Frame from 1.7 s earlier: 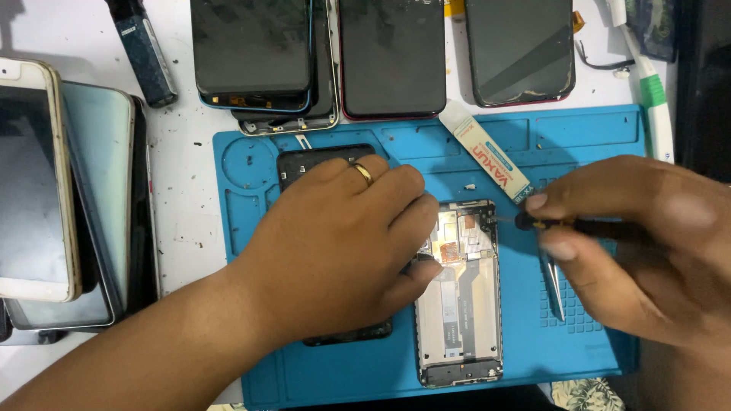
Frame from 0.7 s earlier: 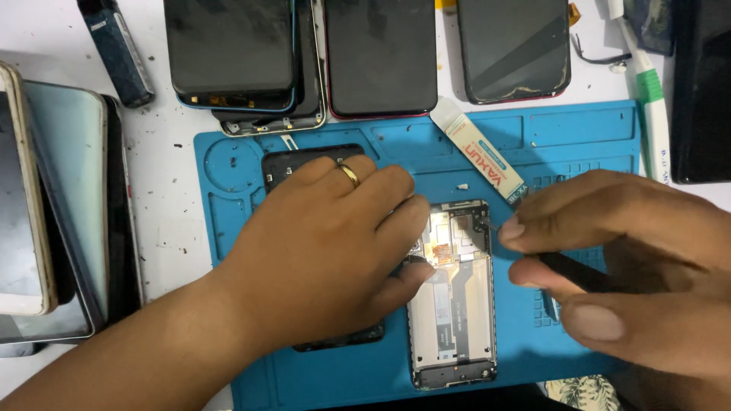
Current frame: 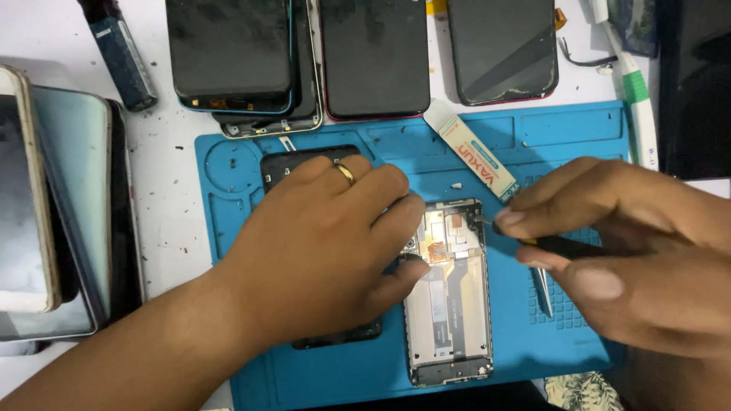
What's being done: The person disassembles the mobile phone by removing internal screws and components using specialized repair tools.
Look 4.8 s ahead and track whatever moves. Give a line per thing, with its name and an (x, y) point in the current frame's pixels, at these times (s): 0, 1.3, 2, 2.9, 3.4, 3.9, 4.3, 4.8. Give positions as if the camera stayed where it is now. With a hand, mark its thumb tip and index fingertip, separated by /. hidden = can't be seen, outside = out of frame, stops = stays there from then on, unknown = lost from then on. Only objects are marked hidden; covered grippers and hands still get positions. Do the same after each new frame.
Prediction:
black and yellow precision screwdriver: (560, 245) (577, 220) (567, 232) (585, 203) (596, 196) (597, 179) stops
right hand: (570, 279)/(515, 231) (557, 239)/(612, 185) (545, 262)/(613, 252) (573, 213)/(572, 148) (584, 207)/(605, 128) (577, 202)/(669, 84) (586, 204)/(679, 80) (581, 201)/(677, 80)

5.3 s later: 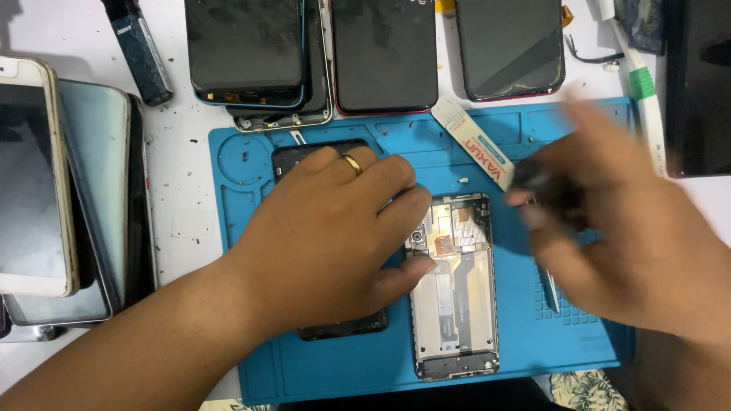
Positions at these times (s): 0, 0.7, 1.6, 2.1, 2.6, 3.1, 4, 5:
black and yellow precision screwdriver: (541, 185) (461, 205) (487, 197) (463, 201) (515, 221) (498, 236) (471, 256) (624, 193)
left hand: (423, 267)/(412, 209) (423, 268)/(416, 207) (425, 263)/(410, 209) (424, 264)/(407, 213) (443, 254)/(428, 215) (450, 222)/(411, 228) (399, 202)/(377, 231) (378, 174)/(363, 190)
right hand: (536, 219)/(566, 101) (472, 227)/(468, 147) (490, 225)/(484, 138) (486, 227)/(477, 140) (507, 245)/(523, 134) (473, 251)/(482, 169) (496, 247)/(456, 201) (648, 172)/(568, 151)

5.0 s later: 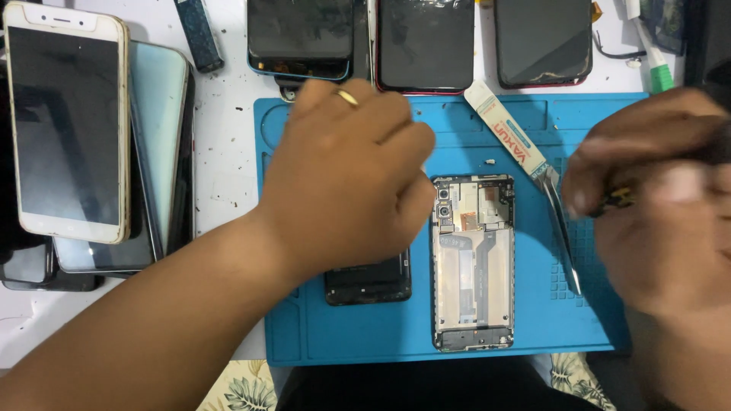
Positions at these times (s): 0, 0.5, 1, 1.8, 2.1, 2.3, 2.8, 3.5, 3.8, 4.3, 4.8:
black and yellow precision screwdriver: (640, 190) (569, 253) (545, 260) (505, 265) (510, 261) (518, 264) (517, 261) (552, 260) (524, 279) (538, 274) (523, 275)
opened phone chassis with exposed circuit board: (473, 263) (456, 266) (460, 267) (464, 267) (464, 266) (466, 266) stops
left hand: (401, 161)/(387, 175) (426, 201)/(414, 201) (421, 209)/(411, 203) (429, 212)/(408, 199) (430, 211)/(419, 193) (438, 215)/(423, 191) (432, 211)/(423, 190) (433, 202)/(425, 179) (423, 201)/(412, 190) (431, 201)/(416, 185) (426, 209)/(416, 189)
right hand: (666, 168)/(585, 149) (528, 273)/(499, 233) (517, 281)/(582, 228) (501, 310)/(502, 285) (495, 267)/(533, 273) (502, 282)/(519, 244) (510, 297)/(550, 266) (536, 266)/(586, 206) (503, 297)/(536, 291) (524, 272)/(481, 251) (500, 314)/(498, 243)

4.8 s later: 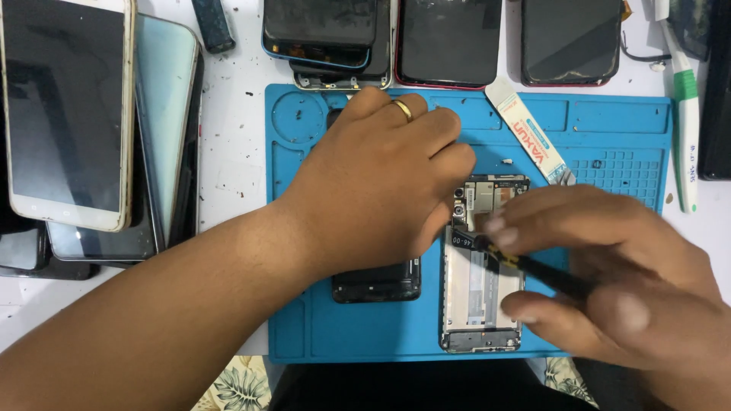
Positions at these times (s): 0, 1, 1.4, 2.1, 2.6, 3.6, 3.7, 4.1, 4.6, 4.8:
black and yellow precision screwdriver: (544, 273) (652, 146) (660, 149) (645, 171) (642, 170) (596, 179) (586, 181) (580, 185) (582, 197) (581, 207)
left hand: (440, 202)/(432, 181) (441, 219)/(427, 227) (466, 185)/(436, 218) (442, 173)/(436, 212) (441, 163)/(452, 176) (421, 171)/(442, 161) (425, 194)/(437, 179) (447, 234)/(448, 176) (458, 250)/(451, 180) (461, 254)/(450, 183)
right hand: (517, 311)/(519, 239) (686, 143)/(665, 117) (684, 147)/(670, 116) (611, 179)/(617, 152) (611, 174)/(618, 150) (554, 193)/(723, 115) (547, 198)/(698, 136) (540, 204)/(681, 142) (549, 213)/(680, 158) (546, 224)/(682, 173)

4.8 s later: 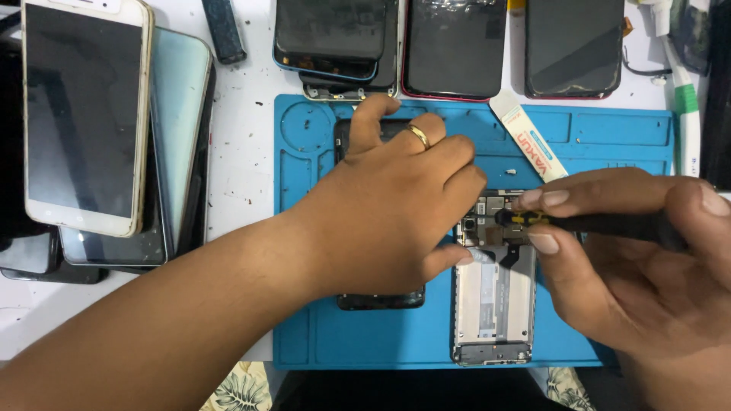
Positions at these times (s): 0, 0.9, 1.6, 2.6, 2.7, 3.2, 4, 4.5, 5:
black and yellow precision screwdriver: (583, 223) (536, 252) (533, 244) (532, 249) (528, 234) (543, 238) (572, 220) (565, 218) (580, 202)
left hand: (463, 264)/(453, 194) (458, 258)/(445, 199) (459, 261)/(453, 194) (456, 255)/(446, 192) (458, 258)/(451, 193) (434, 220)/(452, 200) (431, 204)/(455, 192) (429, 195)/(450, 191) (442, 211)/(427, 217)
right hand: (548, 237)/(680, 194) (531, 290)/(522, 272) (527, 265)/(518, 264) (539, 288)/(526, 233) (550, 239)/(495, 230) (541, 252)/(592, 236) (565, 227)/(639, 190) (553, 248)/(656, 190) (560, 228)/(659, 153)

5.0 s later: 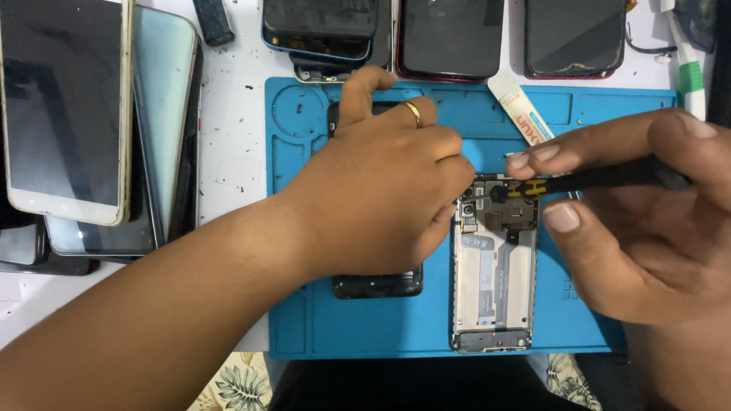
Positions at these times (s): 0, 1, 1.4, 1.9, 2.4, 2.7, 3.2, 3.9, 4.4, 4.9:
black and yellow precision screwdriver: (583, 180) (625, 163) (683, 104) (682, 91) (683, 91) (680, 92) (669, 89) (675, 89) (670, 96) (699, 184)
left hand: (442, 197)/(426, 203) (446, 194)/(435, 204) (428, 167)/(433, 202) (465, 173)/(445, 196) (445, 175)/(446, 185) (448, 168)/(462, 195) (455, 165)/(457, 190) (414, 100)/(428, 37) (446, 125)/(464, 109) (441, 149)/(449, 160)
right hand: (562, 209)/(665, 124) (606, 164)/(597, 141) (698, 109)/(699, 74) (661, 103)/(663, 77) (663, 100)/(680, 70) (657, 108)/(687, 65) (649, 104)/(674, 70) (650, 99)/(667, 65) (625, 100)/(646, 81) (723, 183)/(713, 143)

